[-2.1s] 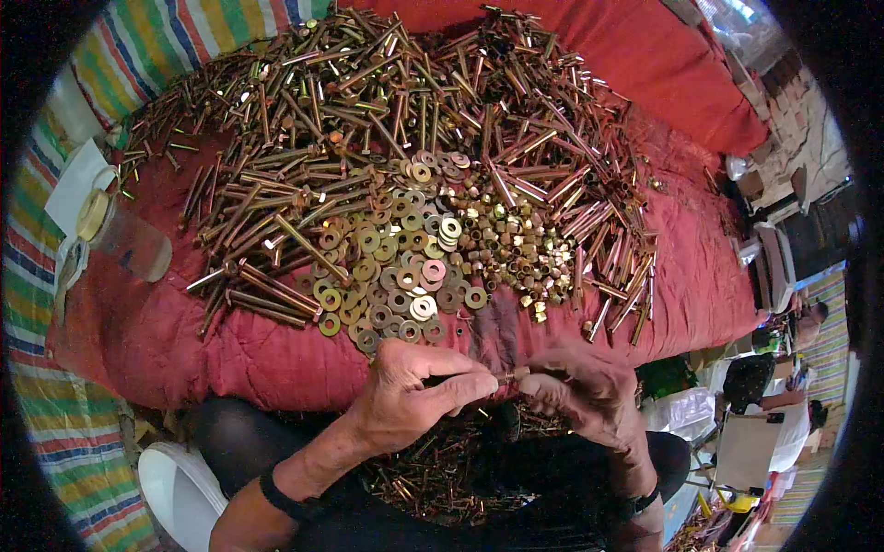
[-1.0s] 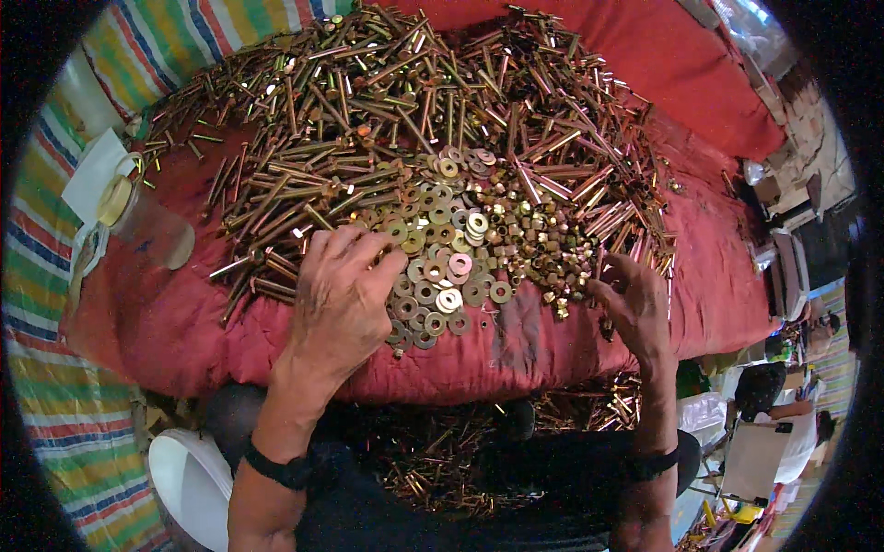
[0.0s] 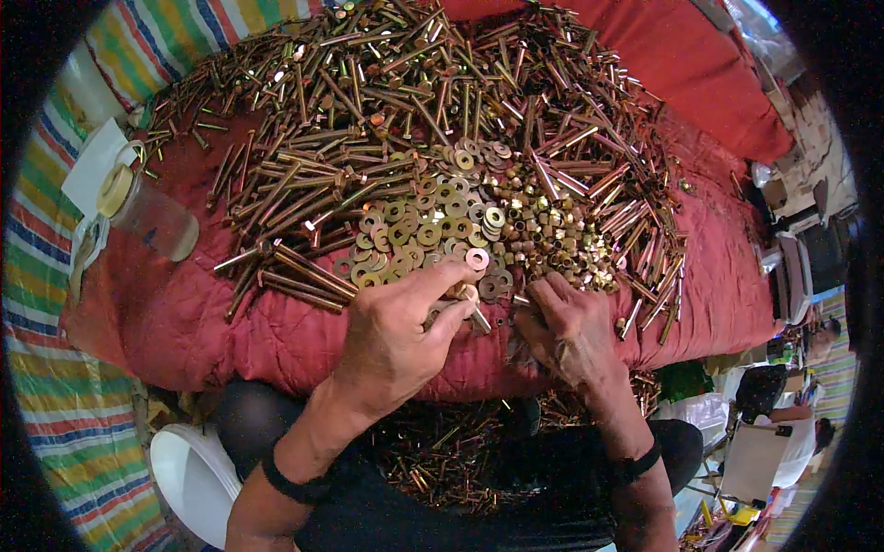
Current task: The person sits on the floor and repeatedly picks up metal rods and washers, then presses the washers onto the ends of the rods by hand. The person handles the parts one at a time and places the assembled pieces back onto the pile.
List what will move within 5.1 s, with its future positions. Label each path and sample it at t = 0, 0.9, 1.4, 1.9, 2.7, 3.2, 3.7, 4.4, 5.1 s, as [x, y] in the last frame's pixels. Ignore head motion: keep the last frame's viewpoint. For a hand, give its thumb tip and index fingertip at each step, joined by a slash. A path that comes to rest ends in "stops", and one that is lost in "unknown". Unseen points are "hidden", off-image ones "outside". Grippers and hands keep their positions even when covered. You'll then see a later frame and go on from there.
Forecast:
long brass-coloured bolt: [467, 304] [509, 337] [507, 332] [472, 367] [497, 353] [505, 369] [499, 384] [507, 370] [505, 368]
flat brass washer: [467, 293] [520, 335] [511, 330] hidden hidden hidden hidden hidden hidden
copper-coloured metal sleeve: [524, 299] [567, 341] [575, 342] hidden hidden hidden [488, 386] hidden hidden
left hand: [472, 307]/[472, 275] [503, 341]/[503, 328] [487, 327]/[488, 323] [491, 310]/[522, 346] [512, 351]/[511, 350] [514, 361]/[510, 378] [521, 365]/[518, 391] [529, 376]/[524, 369] [518, 369]/[523, 370]
right hand: [532, 314]/[534, 296] [559, 356]/[559, 344] [582, 357]/[572, 329] [509, 432]/[483, 377] [574, 333]/[574, 303] [553, 383]/[557, 349] [560, 392]/[559, 364] [603, 330]/[580, 370] [568, 376]/[576, 346]

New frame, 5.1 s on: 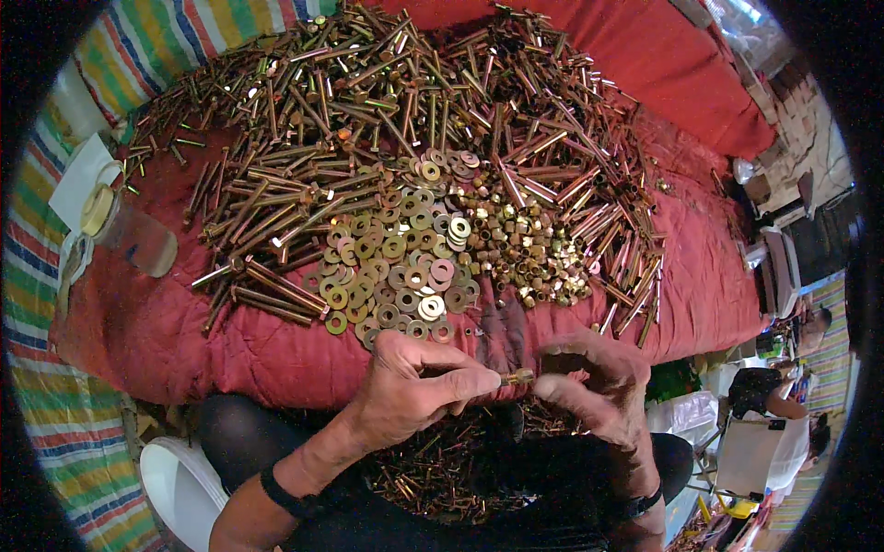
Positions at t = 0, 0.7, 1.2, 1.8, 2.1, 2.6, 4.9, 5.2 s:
long brass-coloured bolt: [472, 378] [479, 383] [439, 427] hidden hidden hidden hidden hidden
long brass-coloured bolt: [286, 283] [286, 283] hidden hidden hidden hidden [462, 337] [462, 345]
flat brass washer: hidden hidden hidden hidden hidden [335, 240] [487, 330] [488, 337]
copper-coloured metal sleeve: hidden hidden hidden hidden hidden [441, 345] [558, 302] [555, 308]
left hand: [485, 379]/[491, 379] [493, 377]/[489, 397] [349, 319]/[370, 299] [308, 312]/[324, 283] [320, 294]/[323, 279] [336, 294]/[347, 268] [431, 354]/[410, 351] [438, 360]/[421, 354]
right hand: [538, 385]/[546, 354] [518, 383]/[521, 367] [617, 306]/[624, 284] [608, 268]/[620, 252] [542, 309]/[532, 306] [438, 353]/[436, 335] [585, 264]/[538, 269] [552, 279]/[557, 263]

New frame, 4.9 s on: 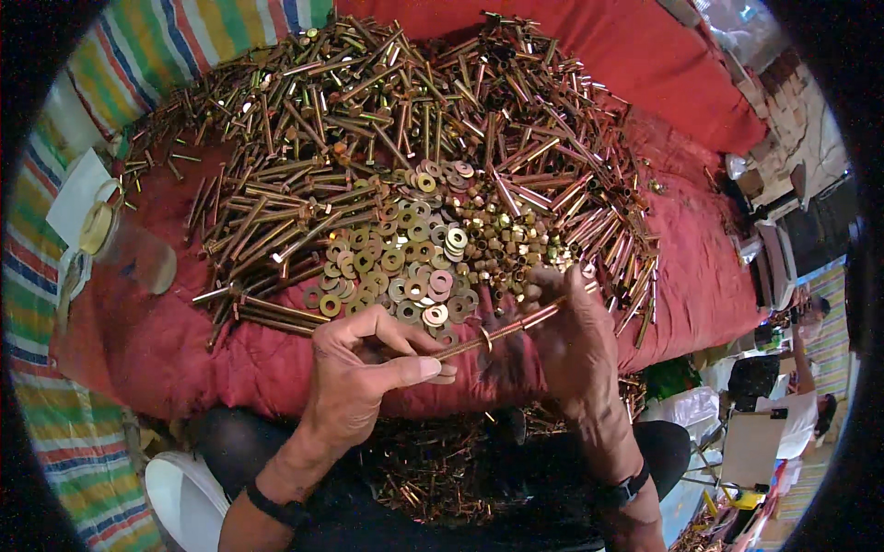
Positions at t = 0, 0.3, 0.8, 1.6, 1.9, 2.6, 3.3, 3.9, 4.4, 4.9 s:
long brass-coloured bolt: [463, 346] [462, 355] [439, 381] [429, 355] [440, 361] [429, 352] [435, 359] [442, 366] [446, 371] [450, 394]
flat brass washer: [486, 338] [488, 345] [402, 410] hidden hidden hidden hidden hidden hidden hidden
copper-coloured metal sleeve: [555, 308] [553, 314] [451, 372] hidden hidden hidden hidden hidden hidden [429, 399]
small brass nut: hidden hidden hidden hidden hidden [494, 287] [513, 312] [519, 333] [516, 348] [505, 380]
left hand: [433, 364]/[412, 361] [440, 369]/[423, 364] [405, 314]/[449, 334] [439, 347]/[450, 342] [450, 358]/[457, 357] [437, 344]/[445, 344] [449, 354]/[458, 348] [456, 359]/[462, 364] [462, 366]/[458, 365] [462, 379]/[456, 388]
right hand: [580, 270]/[535, 276] [548, 286]/[553, 270] [481, 309]/[483, 293] [527, 303]/[535, 291] [512, 305]/[515, 282] [499, 304]/[500, 277] [530, 303]/[504, 301] [521, 337]/[507, 318] [516, 362]/[512, 335] [510, 398]/[507, 365]

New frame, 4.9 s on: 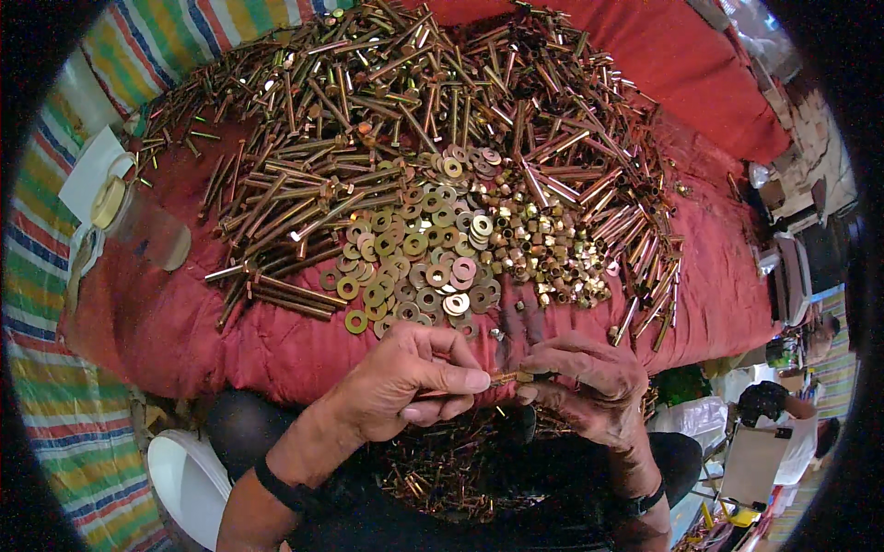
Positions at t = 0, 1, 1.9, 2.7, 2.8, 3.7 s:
long brass-coloured bolt: [467, 386] [478, 386] [486, 388] [488, 386] [488, 386] [469, 438]
left hand: [481, 372]/[474, 381] [499, 386]/[484, 394] [506, 392]/[488, 391] [505, 390]/[488, 391] [505, 389]/[487, 391] [437, 385]/[456, 373]
right hand: [528, 394]/[528, 360] [536, 391]/[535, 362] [535, 390]/[540, 372] [535, 391]/[545, 364] [531, 393]/[541, 362] [634, 332]/[632, 320]

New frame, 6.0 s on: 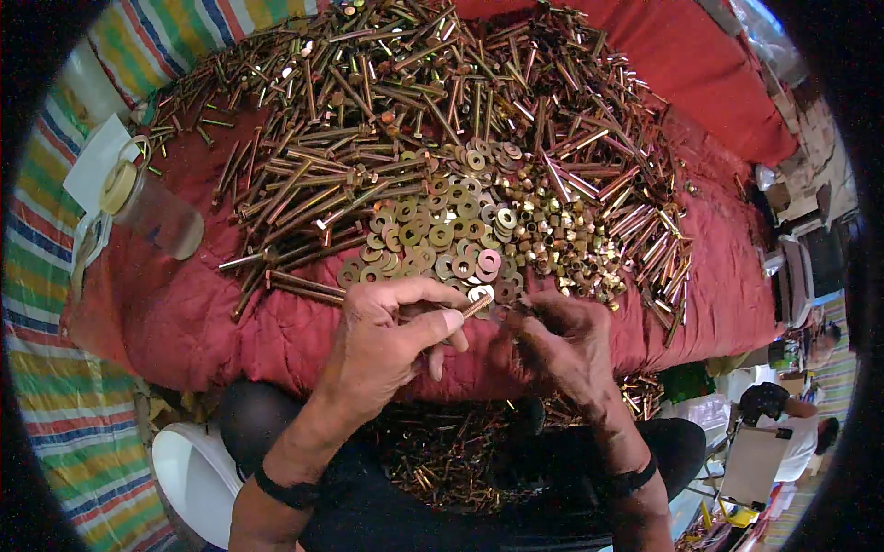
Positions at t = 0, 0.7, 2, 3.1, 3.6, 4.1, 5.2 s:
long brass-coloured bolt: [449, 323] [494, 340] [489, 339] [497, 364] [509, 387] [521, 374] [516, 368]
copper-coloured metal sleeve: [525, 306] [554, 324] hidden hidden hidden hidden hidden
left hand: [461, 316]/[469, 305] [500, 349]/[498, 340] [498, 339]/[505, 330] [511, 353]/[504, 374] [522, 375]/[513, 395] [520, 388]/[527, 365] [529, 376]/[522, 367]
right hand: [516, 327]/[516, 303] [547, 329]/[545, 320] [573, 297]/[568, 295] [563, 356]/[558, 329] [551, 397]/[557, 367] [562, 360]/[548, 361] [556, 384]/[567, 349]

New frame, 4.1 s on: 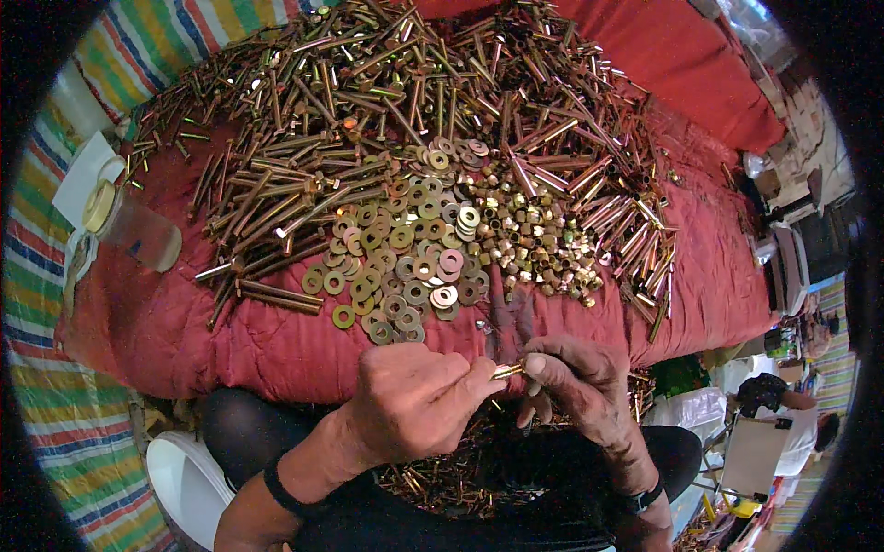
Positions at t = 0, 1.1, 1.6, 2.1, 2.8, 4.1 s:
left hand: [486, 391]/[491, 366] [492, 378]/[486, 369] [494, 381]/[490, 372] [492, 384]/[490, 375] [494, 384]/[494, 380] [319, 317]/[338, 300]
right hand: [530, 361]/[518, 362] [524, 386]/[535, 349] [531, 377]/[543, 352] [526, 379]/[532, 353] [515, 405]/[524, 364] [602, 243]/[597, 223]

